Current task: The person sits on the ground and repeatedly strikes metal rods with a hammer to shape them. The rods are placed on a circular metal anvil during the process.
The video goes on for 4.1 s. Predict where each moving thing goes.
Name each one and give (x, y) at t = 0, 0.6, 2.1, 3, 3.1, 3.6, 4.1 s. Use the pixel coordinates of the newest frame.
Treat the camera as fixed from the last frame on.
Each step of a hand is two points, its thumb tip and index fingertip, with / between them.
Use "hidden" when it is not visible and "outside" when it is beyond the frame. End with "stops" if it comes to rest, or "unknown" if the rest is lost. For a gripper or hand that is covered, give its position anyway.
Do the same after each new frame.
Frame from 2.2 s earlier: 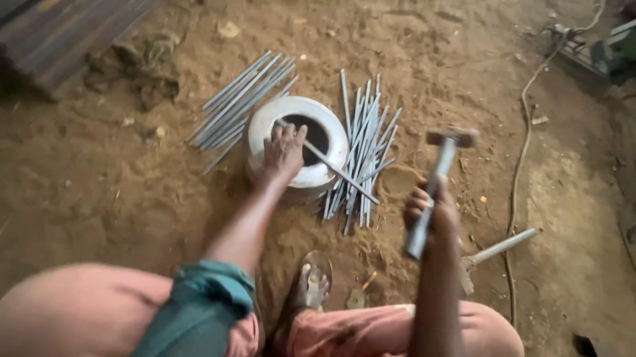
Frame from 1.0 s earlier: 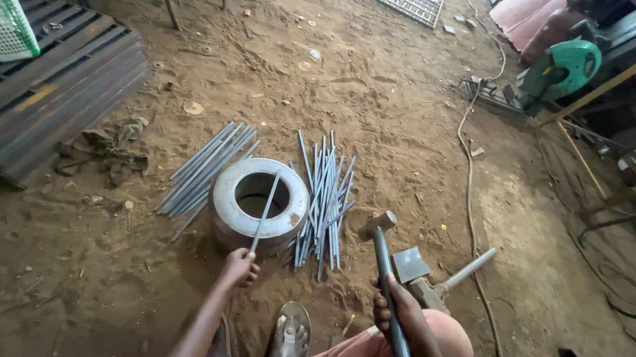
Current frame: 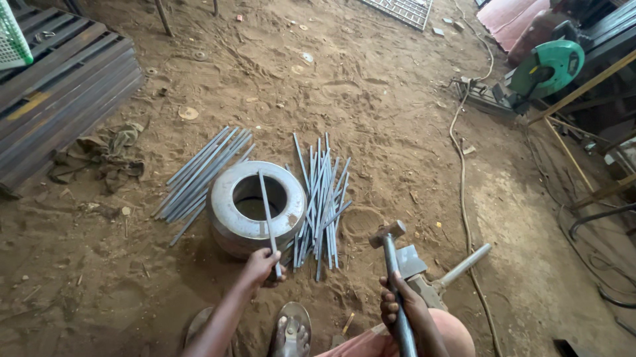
thin gray metal rod: (269, 223) (272, 207) (265, 189) (271, 189) (270, 190) (269, 189) (261, 204)
left hand: (279, 252)/(280, 257) (282, 230)/(285, 235) (264, 201)/(274, 201) (268, 198)/(277, 201) (268, 197)/(277, 202) (270, 198)/(277, 202) (259, 248)/(255, 246)
right hand: (398, 274)/(385, 282) (402, 276)/(387, 284) (410, 268)/(394, 275) (409, 271)/(393, 278) (409, 272)/(393, 279) (409, 272)/(393, 280) (401, 275)/(392, 278)

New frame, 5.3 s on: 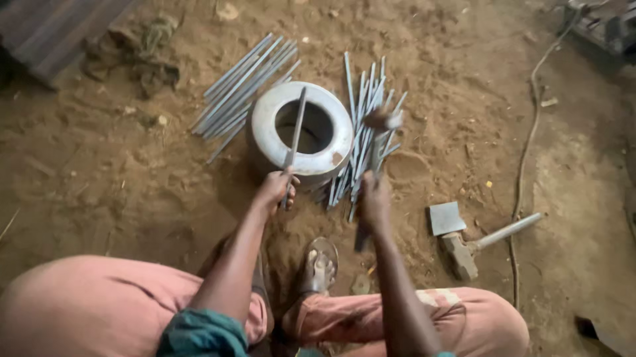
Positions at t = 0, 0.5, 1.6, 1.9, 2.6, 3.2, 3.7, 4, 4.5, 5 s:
small sledge hammer with steel pipe handle: (374, 161) (338, 194) (373, 90) (382, 96) (344, 170) (334, 185) (331, 182) (334, 184) (332, 184) (328, 178)
thin gray metal rod: (295, 143) (296, 150) (305, 145) (302, 144) (308, 147) (310, 148) (313, 142) (317, 141) (316, 141) (304, 132)
left hand: (292, 170)/(298, 185) (288, 163)/(299, 173) (295, 176)/(294, 189) (293, 175)/(293, 190) (302, 159)/(317, 163) (301, 156)/(319, 159) (307, 151)/(322, 153) (313, 148)/(324, 150) (316, 158)/(321, 162) (295, 172)/(295, 189)
right hand: (369, 176)/(364, 185) (332, 200)/(334, 211) (359, 103)/(357, 110) (372, 110)/(366, 124) (335, 177)/(340, 189) (326, 192)/(327, 200) (322, 201)/(328, 205) (322, 200)/(327, 204) (323, 200)/(328, 206) (320, 190)/(321, 196)

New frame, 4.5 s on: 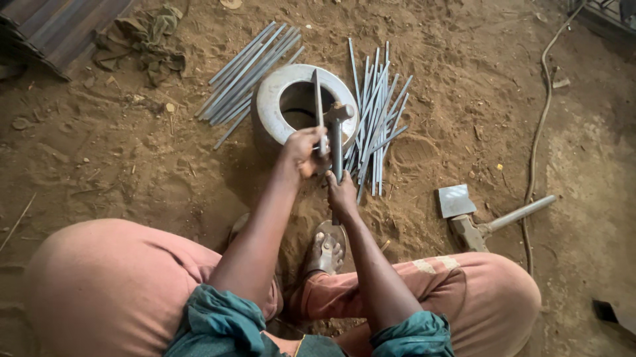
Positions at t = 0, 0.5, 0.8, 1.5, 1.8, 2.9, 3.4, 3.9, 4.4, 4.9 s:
small sledge hammer with steel pipe handle: (337, 155) (332, 147) (377, 85) (358, 136) (356, 145) (395, 65) (351, 107) (355, 143) (347, 146) (346, 144)
thin gray metal rod: (320, 111) (308, 106) (310, 103) (304, 105) (305, 99) (303, 109) (305, 117) (309, 110) stops
left hand: (321, 128)/(326, 133) (300, 146)/(301, 163) (301, 142)/(305, 162) (299, 140)/(309, 154) (298, 121)/(310, 124) (294, 147)/(298, 163) (298, 143)/(301, 161) stops
right hand: (328, 171)/(334, 177) (324, 159)/(326, 166) (346, 133)/(356, 130) (354, 150)/(359, 155) (349, 156)/(350, 161) (367, 114)/(361, 113) (340, 127)/(345, 126) (345, 161)/(346, 166) stops

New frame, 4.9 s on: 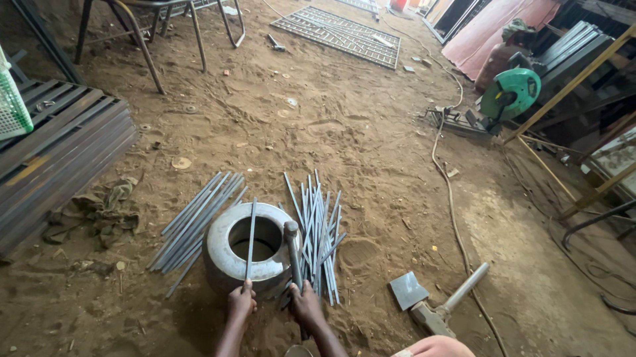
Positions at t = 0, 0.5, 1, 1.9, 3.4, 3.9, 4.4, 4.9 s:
small sledge hammer with steel pipe handle: (294, 268) (295, 264) (289, 262) (283, 267) stops
right hand: (292, 284)/(297, 288) (291, 280)/(294, 286) (288, 276)/(290, 287) (277, 282)/(286, 279) (284, 289)/(283, 295) stops

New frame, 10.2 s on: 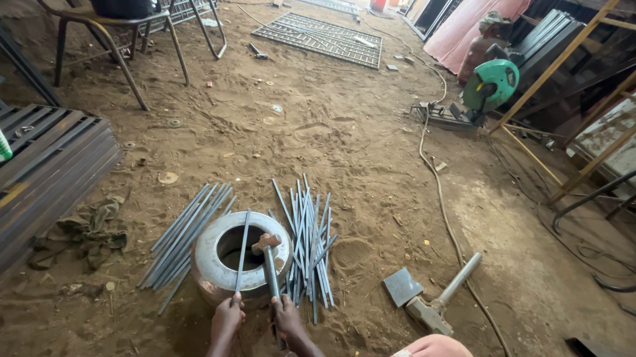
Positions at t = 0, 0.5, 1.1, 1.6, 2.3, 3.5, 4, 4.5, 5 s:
small sledge hammer with steel pipe handle: (271, 273) (271, 278) (274, 276) (274, 274) (269, 270) (290, 270) (277, 287) (277, 284) (279, 291)
thin gray metal rod: (242, 255) (242, 259) (249, 251) (253, 246) (256, 258) (254, 254) (271, 204) (327, 215) (327, 215)
left hand: (239, 291)/(241, 306) (239, 290)/(244, 304) (239, 291)/(247, 303) (239, 279)/(255, 284) (246, 297)/(247, 312) (244, 274)/(256, 280) (266, 254)/(274, 260) (295, 226)/(272, 221) (74, 232)/(61, 232)
right hand: (274, 296)/(272, 301) (274, 300)/(274, 306) (273, 297)/(273, 306) (270, 295)/(271, 301) (266, 279)/(266, 285) (287, 290)/(293, 298) (271, 313)/(281, 312) (271, 314)/(279, 312) (271, 325)/(275, 328)

